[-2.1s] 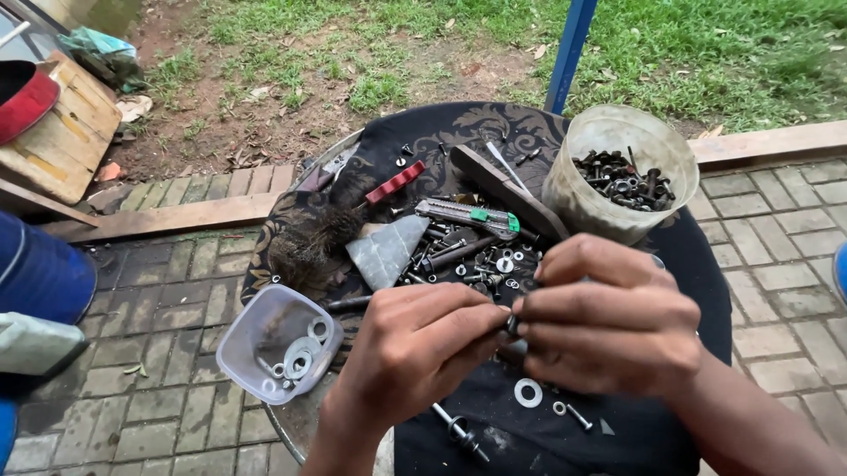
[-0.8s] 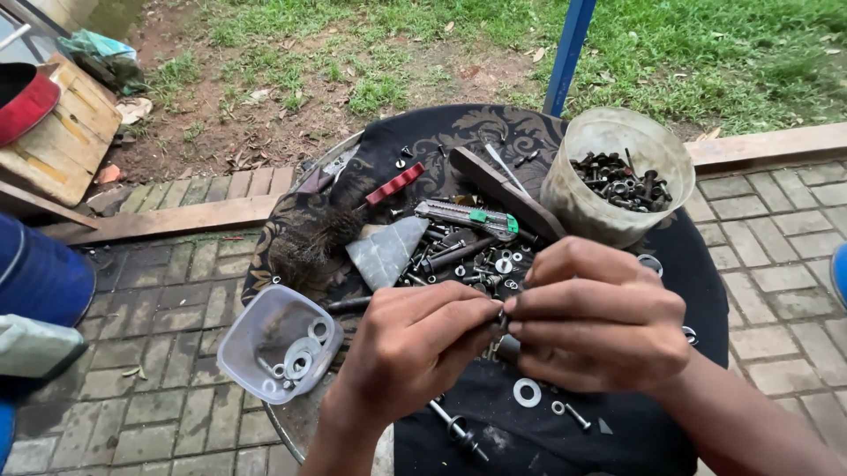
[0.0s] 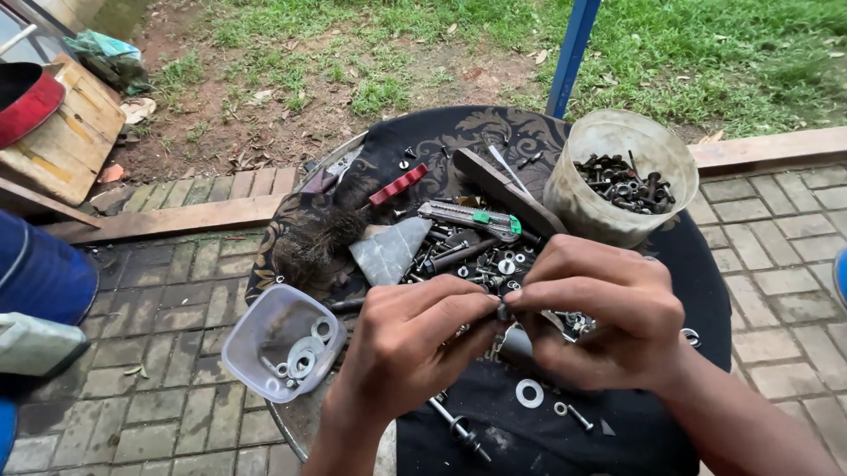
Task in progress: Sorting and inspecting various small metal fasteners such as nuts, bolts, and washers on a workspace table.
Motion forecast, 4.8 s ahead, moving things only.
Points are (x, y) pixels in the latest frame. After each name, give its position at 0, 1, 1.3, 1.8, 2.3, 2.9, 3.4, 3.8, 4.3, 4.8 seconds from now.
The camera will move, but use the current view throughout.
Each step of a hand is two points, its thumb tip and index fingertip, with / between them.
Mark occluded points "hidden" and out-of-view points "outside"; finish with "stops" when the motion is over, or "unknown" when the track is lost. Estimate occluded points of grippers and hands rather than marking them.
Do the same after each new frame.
small dark bolt: (500, 311) (502, 302) (502, 303) (508, 308) (510, 309) (510, 309) (512, 311) (514, 308) (500, 318) (508, 334)
small folded sandpaper piece: (510, 305) (510, 303) (511, 308) (519, 312) (521, 315) (521, 315) (520, 319) (519, 320) (528, 269) (537, 265)
left hand: (502, 319)/(492, 308) (498, 308)/(491, 296) (501, 310)/(491, 298) (500, 315)/(502, 300) (500, 315)/(507, 298) (497, 314)/(508, 298) (502, 317)/(510, 304) (498, 311)/(508, 300) (503, 325)/(505, 308) (512, 353)/(509, 322)
right hand: (526, 306)/(509, 298) (513, 312)/(522, 306) (516, 310)/(525, 307) (523, 318)/(540, 316) (524, 317)/(541, 315) (524, 314)/(538, 315) (532, 322)/(529, 328) (524, 320)/(529, 323) (519, 263)/(529, 264) (532, 273)/(547, 257)

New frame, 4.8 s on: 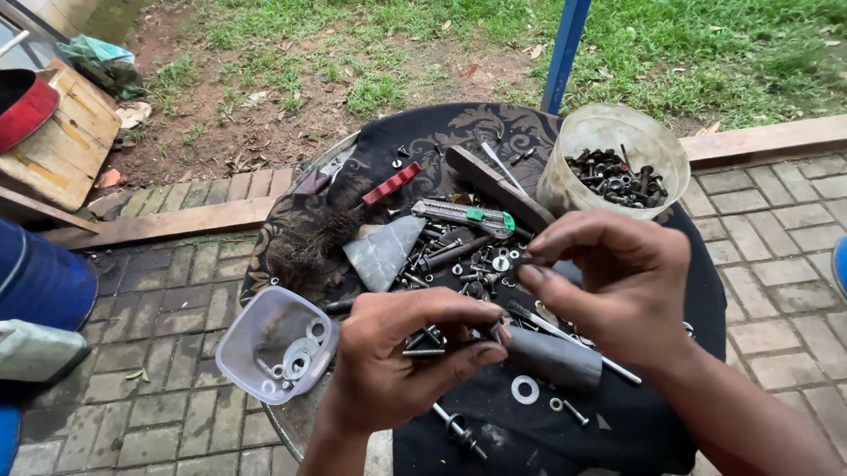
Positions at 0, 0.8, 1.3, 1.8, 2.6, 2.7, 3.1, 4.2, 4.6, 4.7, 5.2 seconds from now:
small dark bolt: (496, 332) (509, 324) (510, 328) (508, 327) (478, 335) (485, 344) (484, 375) stops
small folded sandpaper piece: (528, 262) (520, 322) (525, 326) (518, 326) (486, 260) (487, 264) (489, 251) (714, 258) (645, 256) (647, 256) (613, 268)
round translucent tub of dark fasteners: (614, 172) (614, 172) (614, 172) (614, 172) (614, 172) (614, 172) (614, 172) (645, 187) (657, 198) (653, 197) (621, 176)
left hand: (502, 350)/(499, 319) (513, 341)/(516, 308) (503, 341)/(510, 309) (504, 341)/(511, 313) (492, 349)/(493, 337) (487, 366)/(488, 351) (503, 295)/(482, 314) (599, 266)/(618, 247) (609, 289)/(628, 280) (600, 288)/(615, 287) (576, 262)/(609, 233)
right hand: (524, 270)/(538, 253) (526, 320)/(532, 313) (533, 326)/(542, 322) (514, 327)/(531, 326) (489, 260)/(494, 254) (492, 268)/(492, 259) (496, 258)/(487, 250) (687, 224)/(692, 225) (633, 253)/(642, 242) (634, 255)/(638, 242) (663, 222)/(646, 228)

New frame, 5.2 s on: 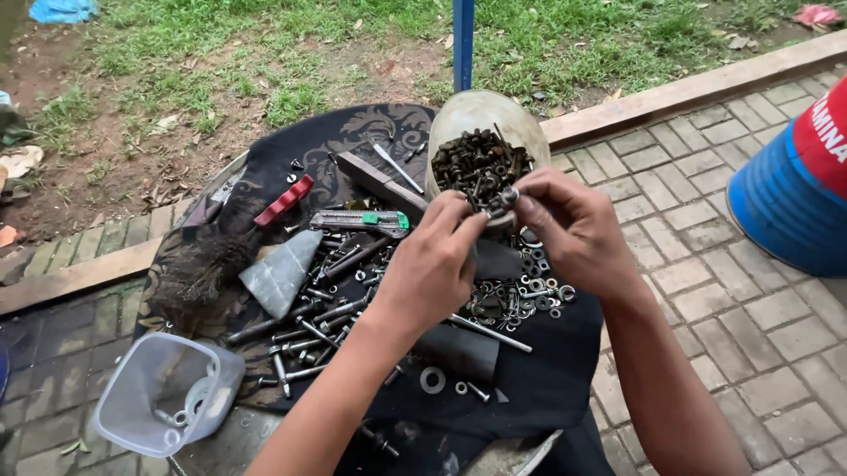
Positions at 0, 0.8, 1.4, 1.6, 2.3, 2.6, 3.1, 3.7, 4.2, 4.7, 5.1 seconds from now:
small folded sandpaper piece: (486, 251) (386, 300) (372, 235) (374, 243) (374, 304) (377, 303) (381, 315) (379, 306) (375, 322) (378, 306) (378, 307)
small round-headed bolt: (504, 200) (379, 298) (347, 313) (350, 317) (356, 310) (358, 311) (358, 308) (352, 309) (351, 308) (360, 298) (358, 299)
left hand: (461, 250)/(484, 217) (390, 318)/(374, 298) (350, 320)/(346, 306) (359, 329)/(346, 312) (361, 318)/(351, 306) (361, 317)/(356, 305) (358, 315)/(354, 305) (358, 320)/(348, 305) (354, 318)/(349, 305) (356, 310)/(358, 297) (353, 312)/(355, 299)
right hand: (515, 201)/(505, 209) (382, 315)/(401, 323) (371, 247)/(361, 231) (374, 258)/(370, 243) (374, 312)/(380, 306) (376, 307)/(390, 300) (380, 320)/(401, 317) (374, 308)/(401, 301) (370, 315)/(386, 305) (372, 303)/(400, 297) (369, 308)/(396, 303)

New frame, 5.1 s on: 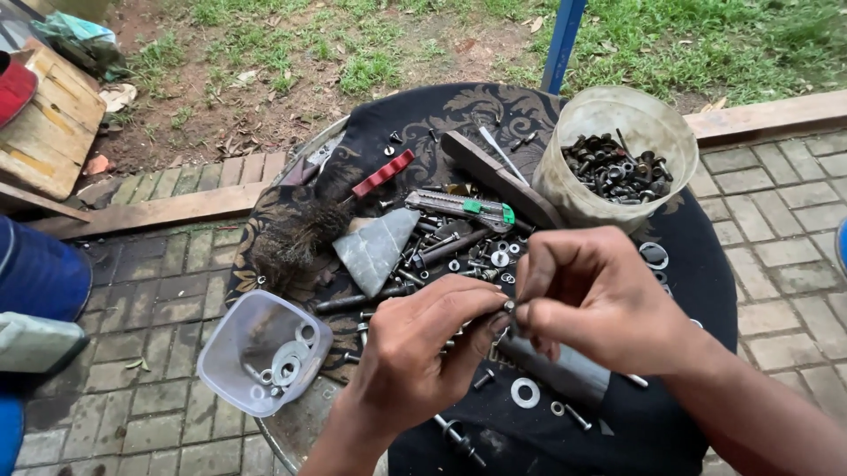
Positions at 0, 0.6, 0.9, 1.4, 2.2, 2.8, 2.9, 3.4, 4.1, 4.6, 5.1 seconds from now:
small folded sandpaper piece: (517, 316) (512, 244) (483, 252) (476, 233) (492, 239) (494, 260) (495, 263) (505, 259) (504, 270) stops
small round-headed bolt: (508, 305) (495, 306) (480, 297) (474, 251) (475, 235) (482, 263) (484, 266) (495, 272) stops
left hand: (502, 320)/(503, 304) (492, 317)/(492, 305) (478, 308)/(484, 287) (471, 254)/(473, 244) (458, 242)/(469, 239) (476, 265)/(488, 248) (477, 267)/(488, 250) (489, 279)/(495, 268) stops
right hand: (506, 314)/(542, 315) (513, 254)/(525, 259) (492, 256)/(480, 243) (481, 235)/(475, 230) (492, 254)/(488, 218) (490, 273)/(496, 261) (494, 274)/(503, 264) (498, 269)/(519, 263) (502, 283)/(519, 276) (501, 276)/(525, 276) (502, 281)/(519, 282)

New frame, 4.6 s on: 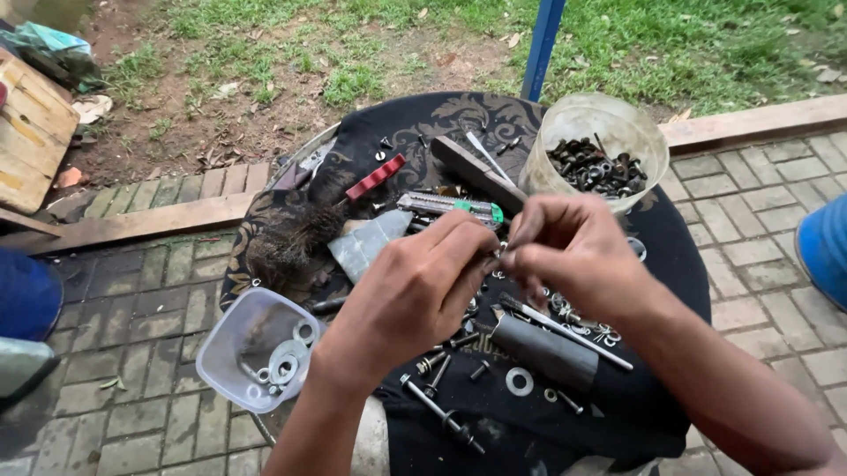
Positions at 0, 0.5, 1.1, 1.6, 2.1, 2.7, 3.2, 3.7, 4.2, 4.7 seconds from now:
small round-headed bolt: (496, 255) (496, 257) (506, 260) (507, 263) (507, 268) (507, 270) (499, 268) (498, 268) (503, 268) (499, 260)
left hand: (491, 266)/(488, 256) (489, 265)/(491, 255) (491, 266)/(502, 254) (498, 274)/(505, 261) (503, 272)/(502, 271) (499, 274)/(493, 279) (492, 275)/(497, 263) (495, 270)/(497, 258) (495, 269)/(504, 257) (491, 265)/(495, 253)
right hand: (499, 263)/(522, 261) (501, 268)/(517, 267) (509, 261)/(533, 256) (513, 271)/(531, 264) (509, 278)/(529, 264) (506, 281)/(523, 268) (497, 273)/(486, 267) (484, 290)/(491, 269) (483, 289)/(506, 263) (508, 270)/(512, 255)

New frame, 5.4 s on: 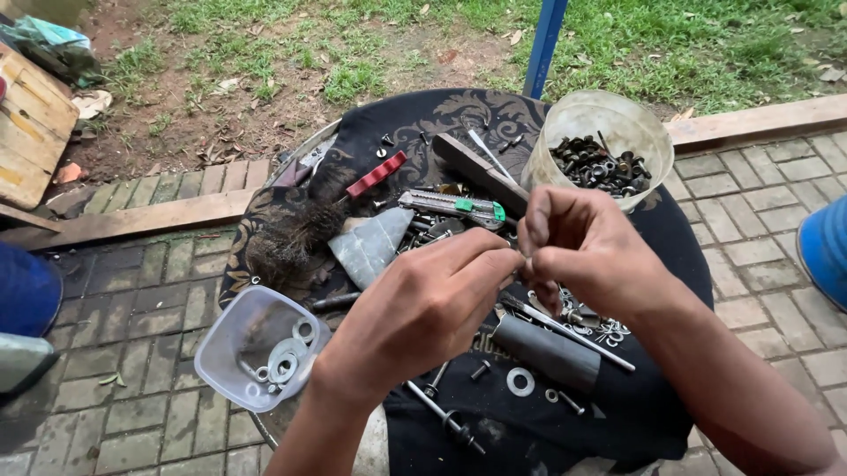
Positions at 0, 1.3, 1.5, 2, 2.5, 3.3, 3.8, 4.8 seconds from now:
small folded sandpaper piece: (525, 270) (519, 276) (518, 277) (505, 273) (512, 275) (509, 265) (520, 275) (522, 268)
small round-headed bolt: (519, 271) (512, 272) (511, 271) (500, 270) (505, 276) (499, 261) (512, 274) (520, 267)
left hand: (507, 274)/(514, 275) (504, 276)/(505, 278) (503, 277)/(515, 263) (501, 272)/(502, 261) (498, 278)/(509, 266) (488, 263)/(493, 256) (493, 274)/(495, 285) (502, 281)/(509, 282)
right hand: (524, 271)/(542, 244) (523, 282)/(540, 258) (520, 288)/(543, 258) (491, 282)/(488, 281) (489, 300)/(492, 276) (510, 275)/(519, 261) (518, 279)/(539, 247) (524, 274)/(543, 243)

